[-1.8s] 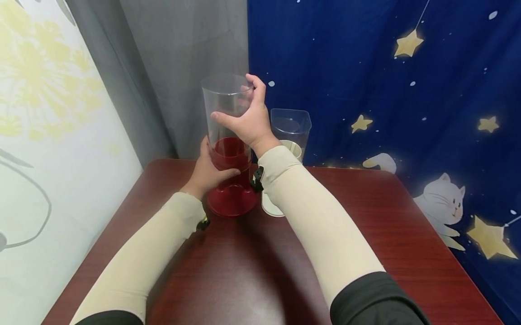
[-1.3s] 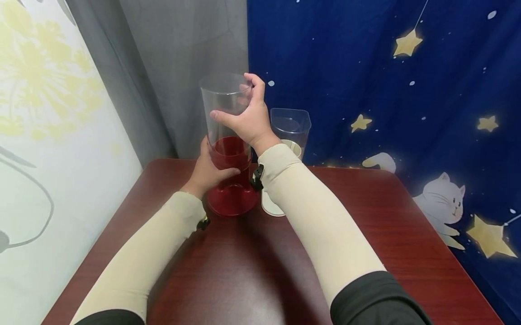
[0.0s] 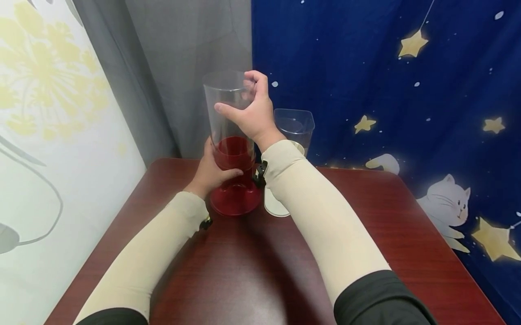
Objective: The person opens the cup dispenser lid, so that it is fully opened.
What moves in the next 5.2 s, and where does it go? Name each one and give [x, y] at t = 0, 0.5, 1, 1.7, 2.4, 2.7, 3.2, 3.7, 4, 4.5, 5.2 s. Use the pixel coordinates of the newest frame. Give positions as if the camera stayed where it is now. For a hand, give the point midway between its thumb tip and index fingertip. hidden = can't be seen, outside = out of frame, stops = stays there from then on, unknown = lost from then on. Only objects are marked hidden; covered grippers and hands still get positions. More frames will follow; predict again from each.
round clear plastic dispenser lid: [231, 119] [237, 107] [241, 102] [262, 121] [287, 163] [304, 178] [323, 186] [327, 184] stops
right hand: [227, 88] [237, 71] [244, 64] [267, 78] [299, 126] [316, 143] [330, 162] stops

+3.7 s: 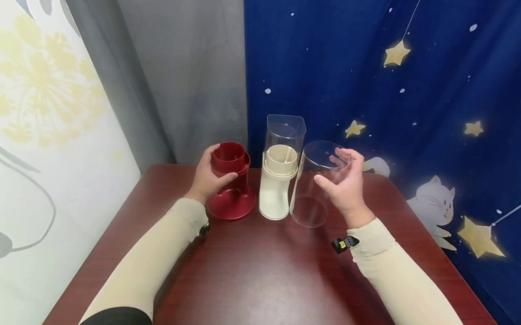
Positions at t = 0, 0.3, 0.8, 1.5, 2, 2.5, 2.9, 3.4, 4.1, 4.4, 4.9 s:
left hand: [223, 159] [223, 159] [223, 159] [223, 159] [222, 159] [222, 148] [243, 140] [265, 149] [272, 159] stops
right hand: [325, 164] [324, 165] [327, 166] [324, 166] [326, 161] [320, 133] [292, 125] [280, 129] stops

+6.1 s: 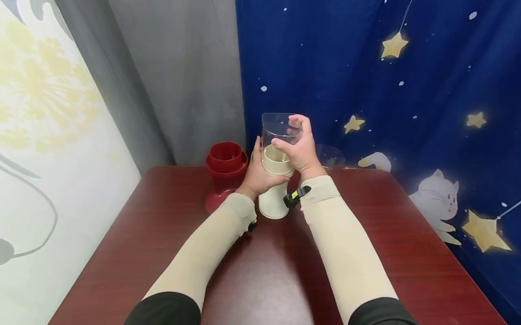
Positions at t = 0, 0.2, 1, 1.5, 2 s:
D-shaped clear plastic dispenser lid: [281, 144] [281, 144] [281, 142] [287, 118] [297, 120]
right hand: [278, 129] [277, 130] [279, 128] [288, 102] [300, 99]

